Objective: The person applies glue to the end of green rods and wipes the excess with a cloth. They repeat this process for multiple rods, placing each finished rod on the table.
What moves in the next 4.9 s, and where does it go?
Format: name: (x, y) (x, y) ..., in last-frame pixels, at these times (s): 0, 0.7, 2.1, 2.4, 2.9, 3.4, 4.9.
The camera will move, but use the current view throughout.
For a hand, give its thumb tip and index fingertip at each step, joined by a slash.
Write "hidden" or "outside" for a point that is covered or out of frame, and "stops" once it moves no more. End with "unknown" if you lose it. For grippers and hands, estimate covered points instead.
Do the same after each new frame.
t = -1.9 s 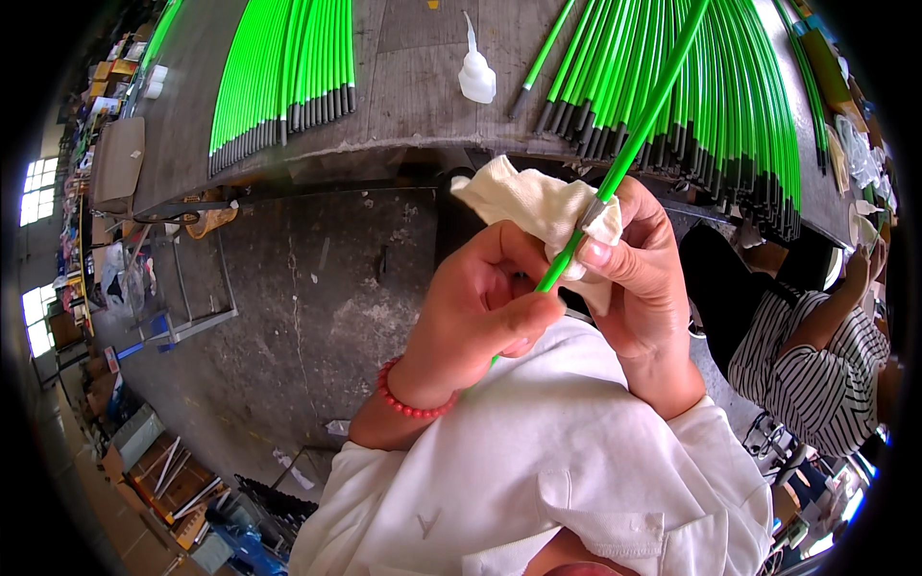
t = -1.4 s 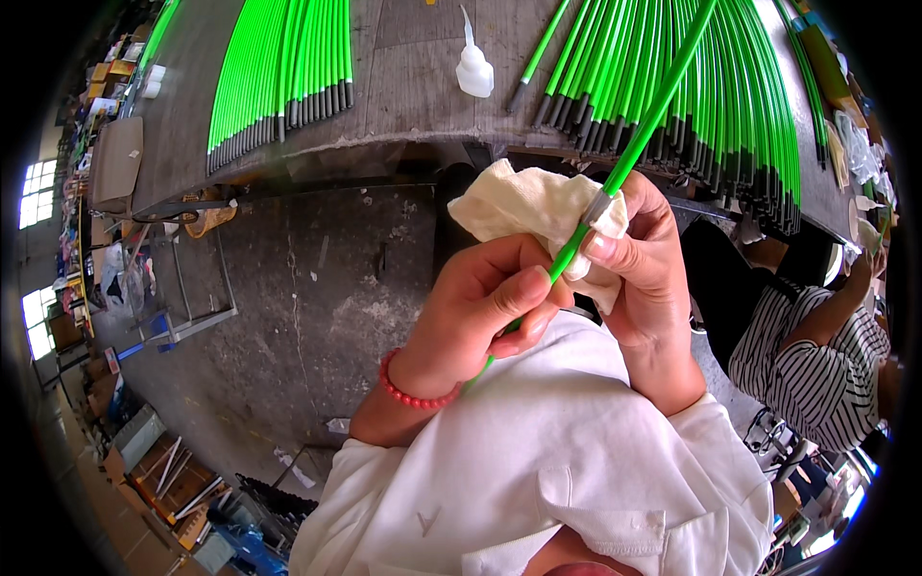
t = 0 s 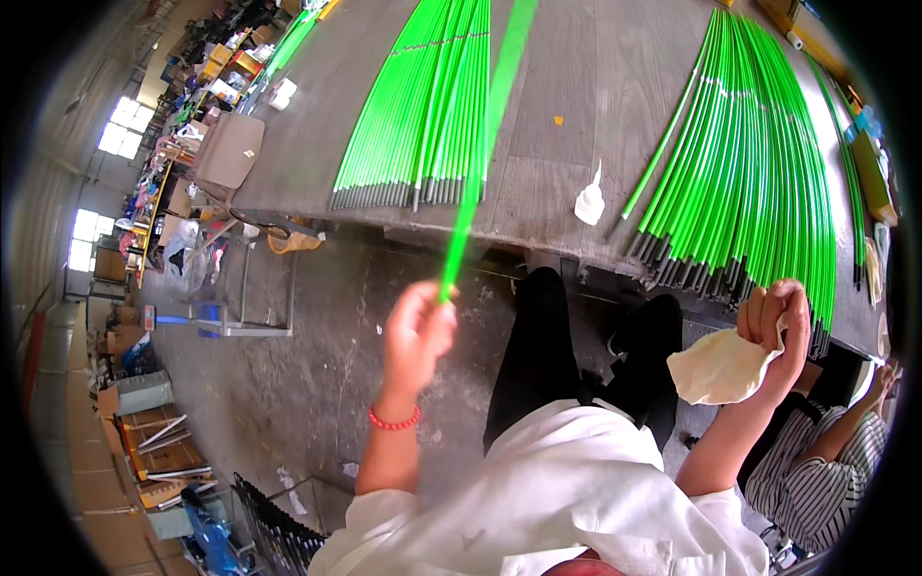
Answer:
cream wiping cloth: (717, 367) (753, 373) hidden (650, 336) (612, 280) (680, 362) (731, 361)
white glue bottle with nozzle: (589, 203) (589, 203) (589, 203) (589, 203) (595, 194) (713, 288) (756, 381)
green rod with metal sleeve: (504, 72) (427, 44) hidden hidden hidden hidden hidden
green rod with metal sleeve: hidden hidden (498, 24) (541, 207) (537, 255) (608, 251) (655, 281)
left hand: (449, 307)/(451, 291) (420, 172)/(409, 158) (576, 77)/(552, 20) (527, 255)/(543, 225) (514, 329)/(518, 274) (571, 346)/(574, 281) (620, 369)/(608, 359)
right hand: (807, 301)/(782, 283) (796, 294)/(796, 291) (552, 390)/(563, 386) (638, 289)/(657, 262) (591, 208)/(607, 193) (711, 308)/(711, 257) (749, 401)/(781, 356)

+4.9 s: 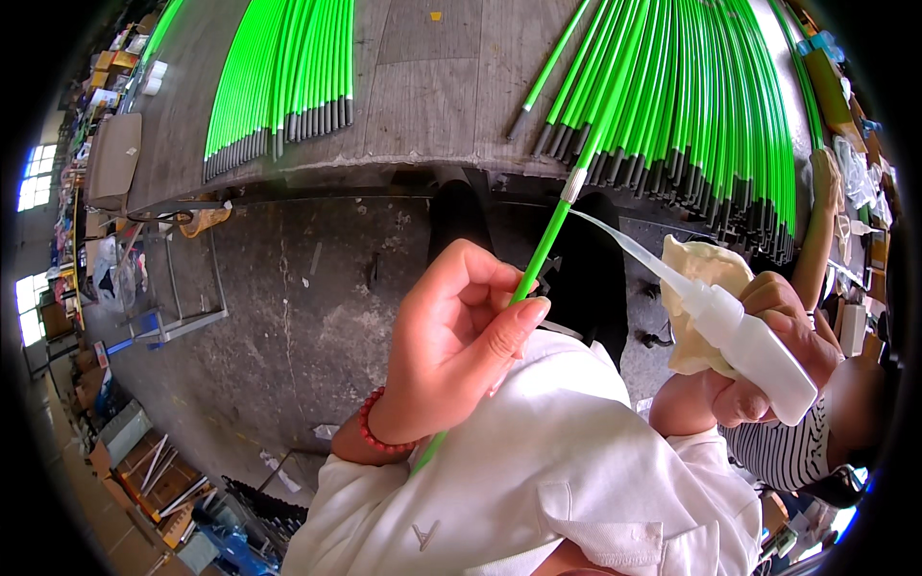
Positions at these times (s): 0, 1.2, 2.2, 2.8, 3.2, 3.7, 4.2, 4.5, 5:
cream wiping cloth: (700, 295) (699, 301) (587, 290) (504, 183) (504, 299) (558, 382) (561, 373) (549, 367) (548, 298)
white glue bottle with nozzle: (746, 341) (750, 358) (639, 156) (490, 104) (480, 107) stops
green rod with metal sleeve: (573, 184) (574, 194) (381, 139) (334, 182) (485, 224) (572, 292) (579, 312) (554, 301) (513, 229)
left hand: (537, 313)/(520, 299) (513, 298)/(532, 314) (381, 238)/(406, 231) (333, 282)/(364, 274) (405, 317)/(466, 352) (505, 355)/(524, 363) (520, 364)/(527, 374) (520, 348)/(509, 352) (537, 320)/(502, 285)
right hand: (728, 351)/(776, 295) (707, 387)/(779, 319) (655, 178)/(631, 135) (481, 123)/(501, 104) (530, 180)/(498, 153) (596, 293)/(547, 274) (590, 322)/(566, 310) (546, 295)/(552, 299) (608, 201)/(551, 208)

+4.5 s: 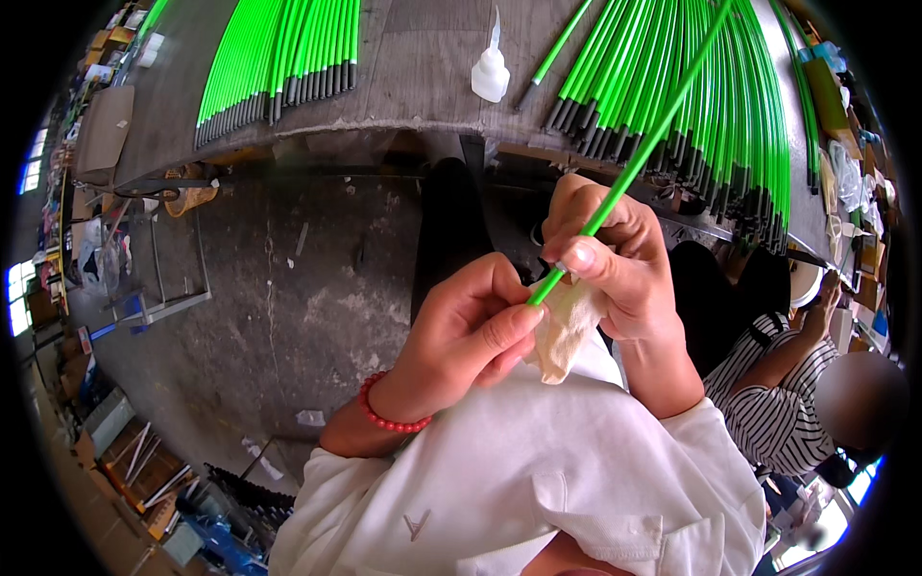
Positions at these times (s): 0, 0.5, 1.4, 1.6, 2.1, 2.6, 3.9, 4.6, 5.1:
cream wiping cloth: (566, 325) (562, 257) (556, 210) (576, 215) (590, 224) (596, 227) (627, 325) (702, 257) (716, 218)
green rod with metal sleeve: (571, 258) (527, 186) (568, 185) (573, 184) (608, 202) (616, 202) (686, 233) outside hidden
left hand: (533, 308)/(519, 314) (550, 281)/(513, 244) (554, 270)/(523, 250) (556, 275)/(526, 258) (572, 274)/(554, 282) (571, 261)/(561, 283) (546, 317)/(544, 315) (256, 97)/(242, 85) (267, 85)/(256, 72)
right hand: (566, 246)/(568, 256) (626, 159)/(567, 166) (595, 239)/(581, 210) (596, 256)/(578, 222) (624, 261)/(596, 223) (639, 259)/(599, 218) (714, 233)/(688, 223) (773, 208)/(766, 195) (762, 198)/(758, 199)

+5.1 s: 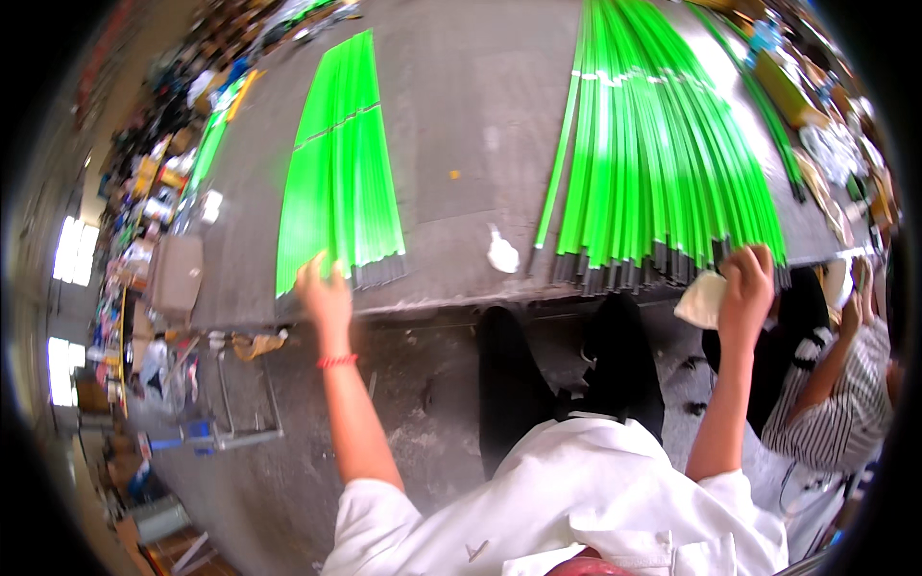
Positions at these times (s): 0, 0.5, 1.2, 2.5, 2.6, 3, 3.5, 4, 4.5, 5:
cream wiping cloth: (702, 301) (691, 312) (672, 346) (555, 332) (550, 325) (590, 349) (672, 362) (685, 370) (669, 363) (666, 362)
white glue bottle with nozzle: (503, 253) (503, 253) (503, 253) (503, 253) (505, 246) (582, 279) (710, 318) (720, 337) (691, 370) (682, 377)
green rod with metal sleeve: hidden hidden (704, 1) (389, 295) (356, 272) (433, 306) (541, 310) (558, 302) stops
left hand: (335, 267)/(323, 255) (331, 346)/(333, 334) (593, 355)/(582, 305) (397, 356)/(401, 329) (372, 336)/(370, 309) (431, 376)/(426, 329) (525, 388)/(520, 331) (544, 392)/(533, 333) (553, 391)/(536, 377) (551, 394)/(536, 380)
right hand: (735, 264)/(732, 266) (691, 241)/(703, 239) (678, 252)/(686, 262) (510, 272)/(522, 226) (507, 263)/(516, 230) (566, 299)/(576, 271) (705, 355)/(708, 301) (731, 364)/(728, 328) (686, 420)/(715, 363) (668, 427)/(708, 367)

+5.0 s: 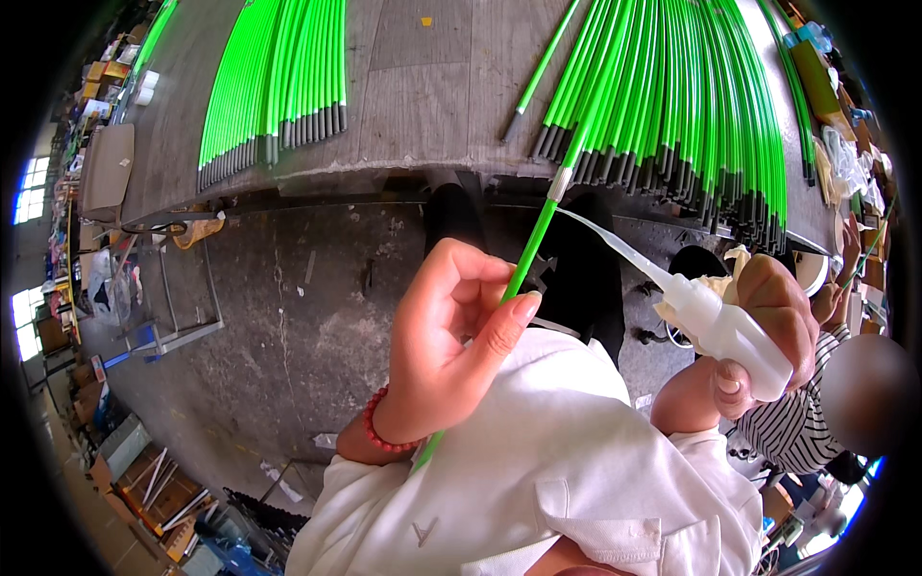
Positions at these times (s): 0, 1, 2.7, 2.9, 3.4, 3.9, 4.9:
cream wiping cloth: (699, 300) (702, 293) (515, 195) (534, 218) (565, 332) (583, 345) (578, 310)
white glue bottle with nozzle: (730, 331) (724, 329) (477, 109) stops
green rod with metal sleeve: (559, 184) (552, 185) (321, 195) (398, 200) (550, 262) (582, 287) (525, 194)
left hand: (528, 308)/(508, 284) (507, 287)/(526, 292) (322, 293)/(351, 277) (365, 313)/(404, 314) (482, 322)/(516, 351) (526, 336)/(541, 362) (553, 297)/(525, 274)
right hand: (694, 396)/(743, 322) (693, 396)/(736, 319) (470, 133)/(498, 126) (507, 136)/(518, 108) (576, 250)/(561, 249) (601, 285)/(594, 279) (578, 306)/(569, 275)

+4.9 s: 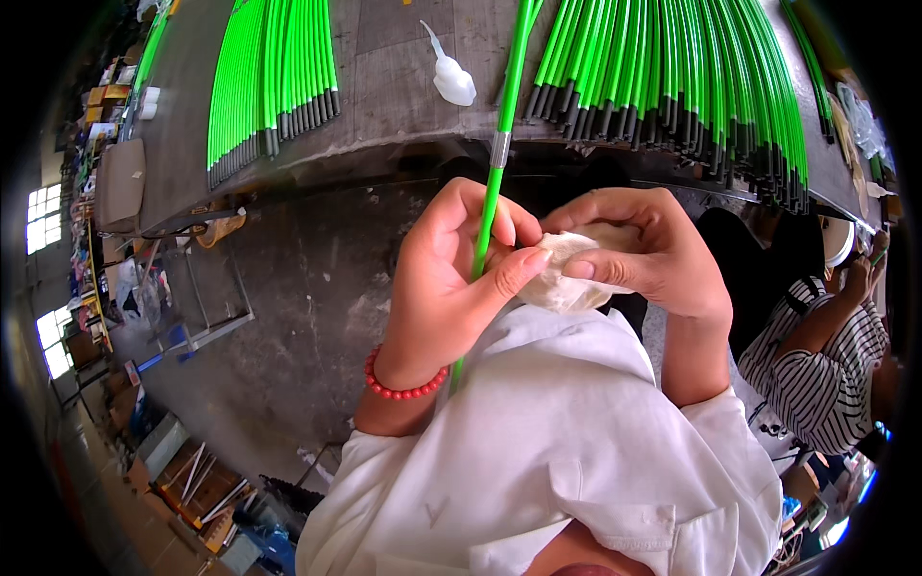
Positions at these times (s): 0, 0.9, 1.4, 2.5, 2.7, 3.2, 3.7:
cream wiping cloth: (572, 269) (582, 173) (576, 178) (616, 202) (588, 199) (589, 186) (602, 188)
green rod with metal sleeve: (500, 150) (552, 165) (577, 178) (600, 186) (612, 192) (628, 194) (648, 197)
left hand: (541, 256)/(509, 234) (549, 260)/(519, 248) (548, 254)/(546, 270) (546, 267)/(555, 296) (575, 283)/(562, 282) (588, 296)/(565, 290) (579, 291)/(577, 300)
right hand: (571, 266)/(563, 233) (584, 239)/(579, 204) (593, 244)/(589, 214) (654, 220)/(655, 198) (642, 259)/(644, 224) (636, 219)/(649, 211) (648, 222)/(656, 219)

